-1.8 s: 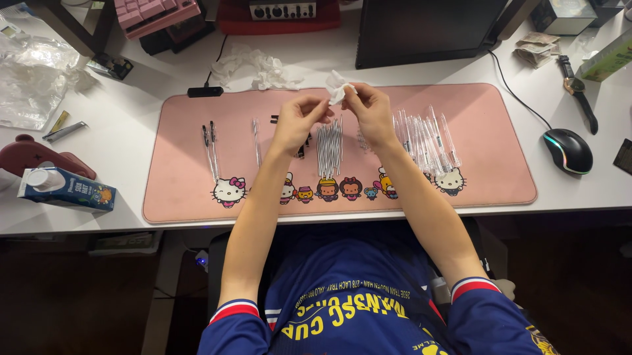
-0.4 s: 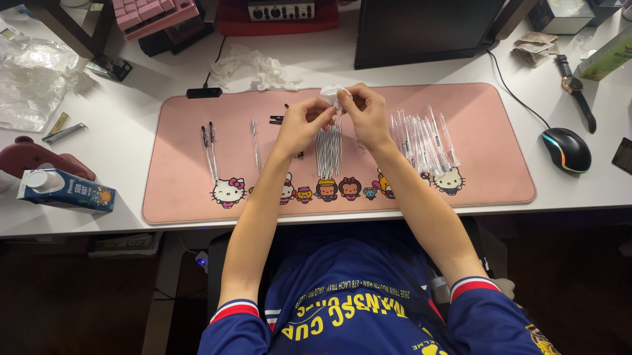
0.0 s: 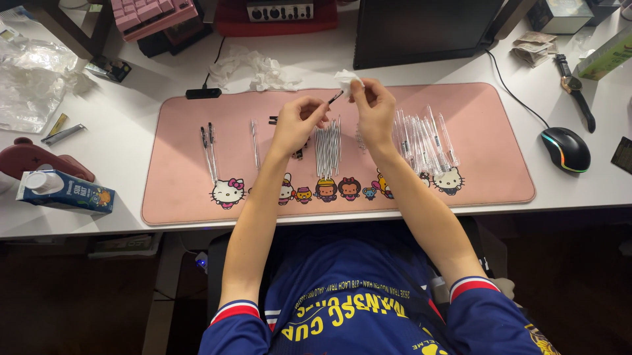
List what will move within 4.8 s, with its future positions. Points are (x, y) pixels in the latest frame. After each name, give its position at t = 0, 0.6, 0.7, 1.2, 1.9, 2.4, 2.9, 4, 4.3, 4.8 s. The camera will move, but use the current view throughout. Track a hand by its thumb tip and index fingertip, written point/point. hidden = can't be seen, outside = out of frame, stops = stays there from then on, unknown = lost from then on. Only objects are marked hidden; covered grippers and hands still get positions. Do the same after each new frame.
crumpled white tissue: (348, 81) (335, 86) (331, 83) (328, 72) stops
black pen cap: (335, 97) (308, 78) (309, 78) (333, 92) (332, 100) (336, 102) (346, 98) (340, 101) (334, 105) (331, 104)
clear pen with refill: (255, 144) (255, 144) (255, 144) (255, 144) hidden hidden (312, 119) (323, 136) (320, 136) (318, 134)
left hand: (329, 106)/(329, 106) (304, 89)/(306, 92) (304, 88)/(306, 92) (327, 107)/(329, 110) (264, 116)/(249, 131) (260, 107)/(250, 119) (315, 116)/(319, 107) (330, 128)/(334, 122) (329, 123)/(332, 118) (327, 118)/(332, 114)
right hand: (354, 80)/(350, 83) (342, 90)/(348, 87) (340, 92)/(344, 87) (328, 101)/(330, 99) (340, 92)/(340, 93) (342, 91)/(339, 79) (353, 82)/(354, 76) (346, 86)/(348, 82) (337, 93)/(339, 88) (335, 94)/(334, 92)

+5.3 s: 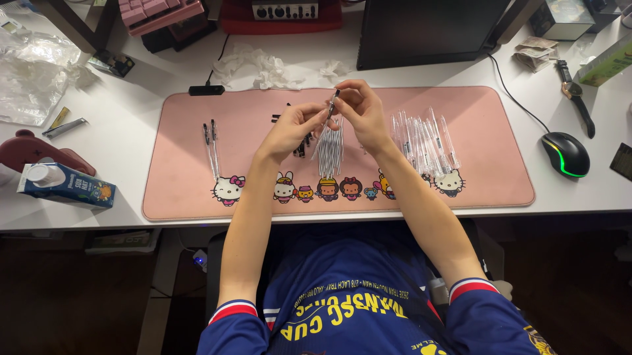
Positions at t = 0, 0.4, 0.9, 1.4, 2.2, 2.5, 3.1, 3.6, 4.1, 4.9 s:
black pen cap: (335, 100) (341, 84) (340, 89) (357, 84) (336, 97) (325, 96) (302, 95) (292, 79) (255, 63) (198, 129)
clear pen with refill: (324, 128) (330, 111) (329, 115) (334, 101) (310, 90) (312, 94) (331, 88) (320, 82) (265, 89) (203, 151)
left hand: (328, 112)/(336, 111) (331, 119)/(338, 117) (329, 120)/(335, 116) (327, 114)/(327, 102) (297, 88)/(298, 83) (305, 96)/(313, 93) (267, 80)/(317, 88) (275, 81)/(300, 76) (266, 80)/(275, 74) (203, 138)/(193, 138)
right hand: (334, 99)/(336, 85) (335, 99)/(344, 72) (331, 105)/(346, 77) (341, 91)/(351, 77) (338, 99)/(341, 93) (340, 98)/(325, 93) (366, 80)/(359, 85) (356, 86)/(353, 90) (344, 97)/(326, 99) (353, 87)/(329, 96)

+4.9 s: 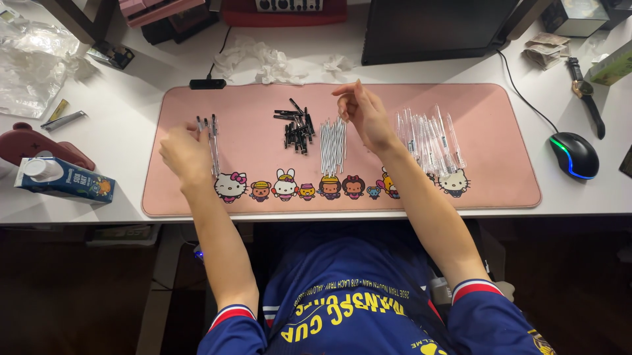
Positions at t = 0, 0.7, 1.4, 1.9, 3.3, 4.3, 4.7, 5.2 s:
crumpled white tissue: (336, 67) (336, 67) (336, 67) (329, 68) (337, 74) (337, 72) (337, 72) (323, 64)
empty clear pen barrel: (456, 139) (456, 139) (456, 139) (456, 139) (454, 133) (294, 66) (277, 63) (292, 65)
left hand: (204, 133)/(194, 132) (261, 76)/(260, 79) (279, 96)/(279, 97) (281, 96)/(281, 100) (280, 95)/(277, 95) (296, 88)/(304, 88) (280, 81)/(293, 81) (292, 84)/(302, 85)
right hand: (359, 83)/(335, 92) (385, 73)/(365, 81) (335, 64)/(339, 41) (337, 68)/(335, 63) (455, 138)/(466, 144) (314, 64)/(313, 57) (334, 74)/(333, 49) (323, 63)/(319, 57)

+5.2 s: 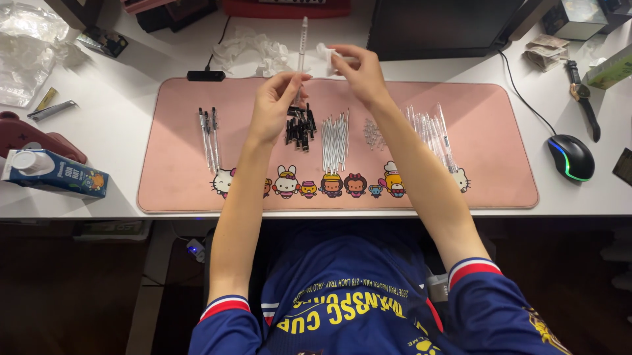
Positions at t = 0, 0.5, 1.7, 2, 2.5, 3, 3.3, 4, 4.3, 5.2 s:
crumpled white tissue: (329, 57) (356, 75) (339, 91) (343, 85) (343, 84) (347, 83) (339, 88) (341, 84) stops
empty clear pen barrel: (302, 57) (329, 67) (343, 85) (346, 85) (353, 81) stops
left hand: (300, 77)/(309, 79) (315, 88)/(325, 91) (333, 104)/(338, 116) (337, 104)/(341, 114) (336, 105)/(337, 109) (333, 101)/(338, 111) (332, 102)/(337, 110) (337, 109)/(336, 109) (335, 104)/(338, 112) (337, 110)/(340, 111)
right hand: (330, 57)/(325, 49) (365, 79)/(361, 63) (338, 92)/(334, 87) (342, 90)/(337, 91) (344, 89)/(342, 86) (352, 82)/(350, 74) (346, 84)/(345, 77) (340, 90)/(340, 85) (345, 85)/(343, 82) (345, 90)/(348, 74)

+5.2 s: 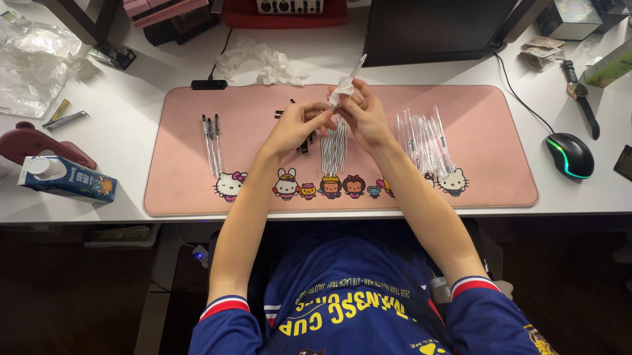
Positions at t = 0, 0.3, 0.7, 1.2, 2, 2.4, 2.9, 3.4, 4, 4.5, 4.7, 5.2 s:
crumpled white tissue: (342, 90) (339, 92) (339, 91) (355, 80) (359, 78) (357, 80) (364, 77) (354, 83) (335, 90) (332, 95) stops
empty clear pen barrel: (347, 85) (346, 86) (346, 85) (347, 91) (343, 96) (344, 96) (340, 88) (281, 80) (319, 89) (322, 103) stops
left hand: (333, 113)/(336, 114) (330, 112)/(335, 109) (330, 111)/(335, 113) (334, 115)/(336, 116) (332, 117)/(331, 116) (332, 118)/(331, 116) (323, 101)/(319, 94) (274, 75)/(284, 75) (314, 94)/(310, 87) (327, 107)/(310, 104) (328, 107)/(312, 104) (329, 109)/(315, 106)
right hand: (340, 95)/(344, 80) (340, 93)/(338, 86) (337, 95)/(336, 86) (354, 83)/(353, 75) (359, 79)/(358, 74) (359, 79)/(358, 75) (365, 77)/(366, 74) (358, 83)/(357, 77) (339, 92)/(336, 82) (329, 100)/(328, 91) stops

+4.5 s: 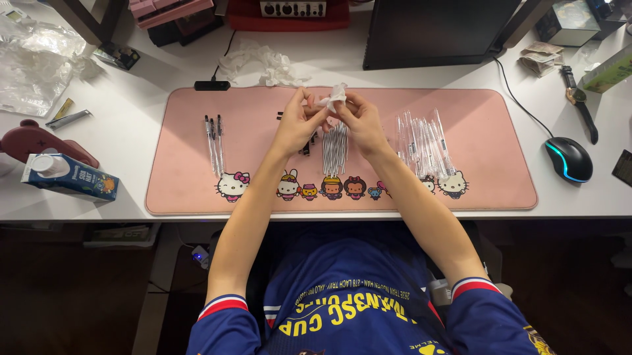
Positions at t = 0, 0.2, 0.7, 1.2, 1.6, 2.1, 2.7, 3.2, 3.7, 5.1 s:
crumpled white tissue: (334, 97) (333, 97) (334, 97) (356, 82) (343, 92) (347, 88) (351, 87) (334, 97) (353, 86) (360, 82)
empty clear pen barrel: (324, 105) (324, 105) (326, 106) (340, 103) (336, 103) (338, 104) (339, 106) (334, 97) (339, 103) (338, 96)
left hand: (329, 108)/(312, 105) (330, 108)/(314, 105) (331, 110)/(317, 107) (336, 114)/(332, 117) (335, 114)/(331, 117) (335, 115)/(331, 119) (338, 116)/(334, 119) (335, 111)/(326, 116) (338, 115)/(331, 118) (334, 111)/(326, 113)
right hand: (331, 101)/(330, 92) (329, 100)/(325, 93) (333, 100)/(329, 94) (358, 83)/(356, 77) (343, 92)/(340, 84) (349, 85)/(345, 79) (356, 84)/(352, 79) (332, 101)/(332, 93) (354, 83)/(350, 79) (370, 77)/(365, 75)

